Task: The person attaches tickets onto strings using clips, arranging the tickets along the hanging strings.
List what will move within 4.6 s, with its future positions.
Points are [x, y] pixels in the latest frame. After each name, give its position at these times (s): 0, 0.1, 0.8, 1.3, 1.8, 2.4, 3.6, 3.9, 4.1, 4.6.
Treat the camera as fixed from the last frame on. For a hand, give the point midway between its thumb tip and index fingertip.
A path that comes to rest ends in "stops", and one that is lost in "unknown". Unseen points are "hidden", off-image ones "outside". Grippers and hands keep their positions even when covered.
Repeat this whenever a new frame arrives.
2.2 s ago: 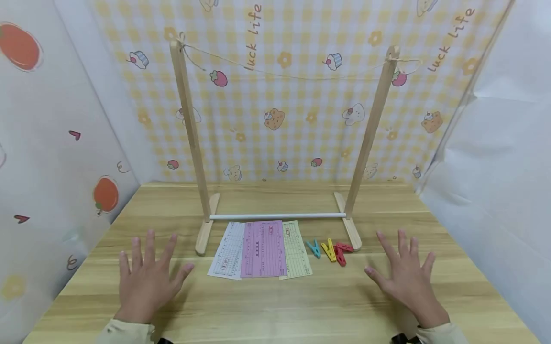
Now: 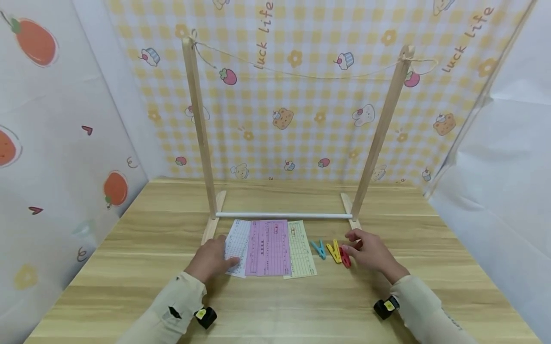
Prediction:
white paper ticket: [237, 247] [237, 247] [237, 247] [236, 247] [236, 247] [235, 247] [230, 235] [229, 233] [232, 229] [235, 215]
red plastic clip: [346, 247] [346, 247] [345, 246] [346, 245] [348, 244] [350, 244] [352, 237] [351, 235] [350, 234] [346, 224]
left hand: [227, 252] [228, 254] [226, 261] [224, 259] [223, 259] [221, 254] [211, 234] [210, 232] [210, 229] [213, 218]
right hand: [342, 245] [342, 245] [341, 250] [340, 250] [343, 250] [345, 248] [342, 236] [342, 233] [342, 230] [337, 218]

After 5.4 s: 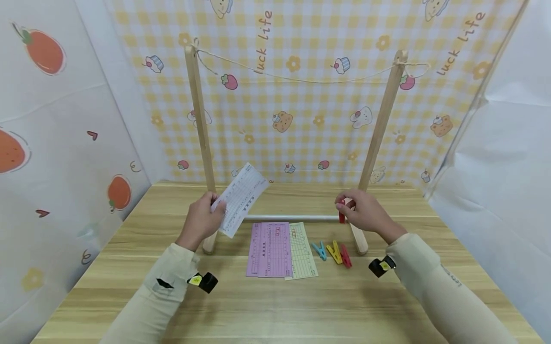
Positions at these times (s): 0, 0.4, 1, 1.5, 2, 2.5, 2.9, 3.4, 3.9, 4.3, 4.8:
white paper ticket: [241, 199] [243, 190] [243, 177] [246, 166] [245, 153] [241, 142] [241, 135] [240, 130] [236, 123] [234, 116] [229, 108]
red plastic clip: [342, 211] [338, 203] [335, 193] [329, 179] [323, 166] [318, 150] [315, 142] [307, 135] [297, 125] [290, 108] [281, 90]
left hand: [219, 203] [220, 194] [221, 184] [223, 174] [223, 160] [220, 152] [220, 145] [221, 140] [217, 135] [215, 127] [211, 120]
right hand: [334, 208] [332, 198] [329, 188] [324, 175] [321, 158] [316, 142] [313, 133] [306, 126] [295, 115] [287, 95] [278, 77]

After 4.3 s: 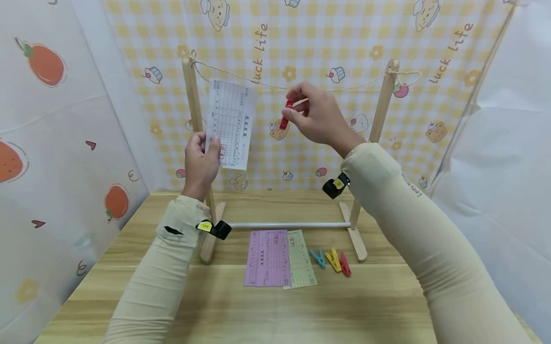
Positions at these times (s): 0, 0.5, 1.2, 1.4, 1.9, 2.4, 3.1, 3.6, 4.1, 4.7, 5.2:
white paper ticket: [231, 124] [226, 117] [222, 112] [222, 111] [220, 111] [220, 111] [220, 111] [219, 111] [219, 112] [223, 118] [225, 121]
red plastic clip: [286, 116] [277, 98] [264, 77] [259, 69] [245, 63] [231, 64] [226, 70] [226, 65] [226, 66] [231, 82] [233, 80]
left hand: [212, 135] [208, 129] [204, 123] [204, 123] [203, 122] [202, 121] [203, 122] [203, 123] [204, 125] [208, 129] [209, 132]
right hand: [282, 103] [273, 85] [257, 62] [255, 54] [250, 47] [236, 48] [230, 53] [225, 57] [221, 54] [220, 58] [231, 57]

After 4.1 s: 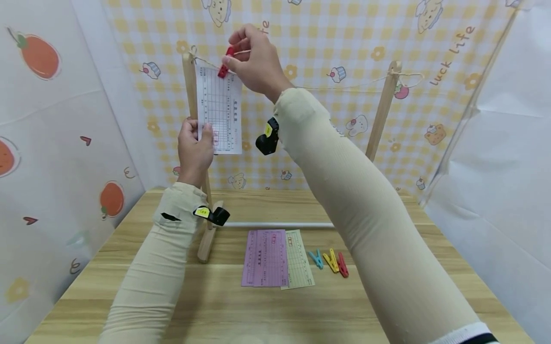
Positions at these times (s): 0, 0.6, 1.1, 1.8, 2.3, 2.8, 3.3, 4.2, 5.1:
white paper ticket: [220, 110] [223, 116] [225, 119] [235, 121] stops
red plastic clip: [226, 63] [231, 79] [234, 77] stops
left hand: [203, 122] [207, 127] [209, 129] [210, 134] [208, 138] [208, 147] [217, 166] [238, 202] [253, 239]
right hand: [222, 50] [221, 54] [232, 53] [270, 71] [297, 100] [321, 133] [335, 166] [339, 211] [340, 246]

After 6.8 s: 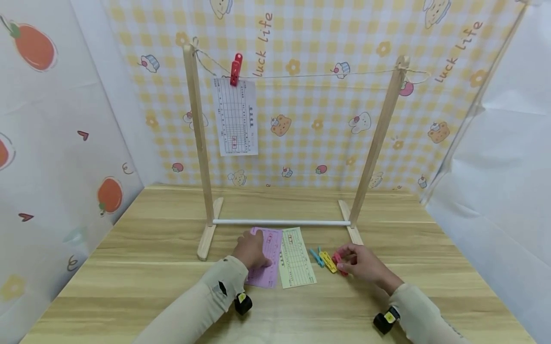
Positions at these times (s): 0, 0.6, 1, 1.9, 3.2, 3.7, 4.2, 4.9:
pink paper ticket: [269, 255] [267, 254] [267, 254] [269, 252] [275, 233] [276, 222] [278, 211] [280, 198]
pink paper ticket: hidden hidden hidden [253, 275] [260, 265] stops
red plastic clip: [340, 263] [340, 263] [341, 263] [342, 264] [344, 248] [340, 239] [340, 232] [338, 219]
left hand: [263, 255] [260, 252] [259, 253] [259, 246] [265, 227] [267, 220] [269, 210] [270, 199]
right hand: [334, 263] [335, 263] [335, 263] [338, 265] [340, 244] [337, 233] [338, 227] [335, 215]

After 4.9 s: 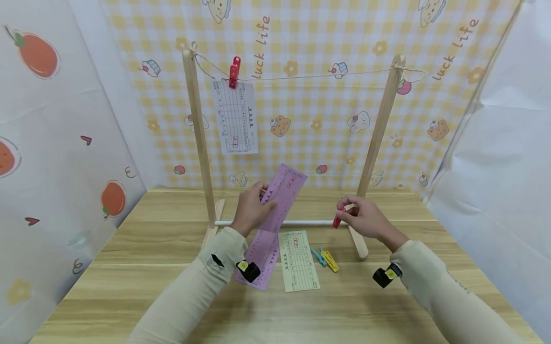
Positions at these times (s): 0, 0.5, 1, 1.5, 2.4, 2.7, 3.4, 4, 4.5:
pink paper ticket: [281, 197] [281, 186] [283, 180] [283, 174] [283, 156] [284, 151] [283, 143] [282, 132] [282, 125]
red plastic clip: [338, 217] [334, 205] [333, 198] [328, 187] [322, 164] [318, 157] [313, 143] [308, 121] [308, 107]
left hand: [271, 199] [270, 188] [273, 182] [272, 177] [273, 160] [274, 154] [275, 145] [274, 134] [273, 127]
right hand: [335, 214] [331, 201] [330, 192] [325, 181] [320, 155] [317, 148] [313, 131] [308, 114] [314, 103]

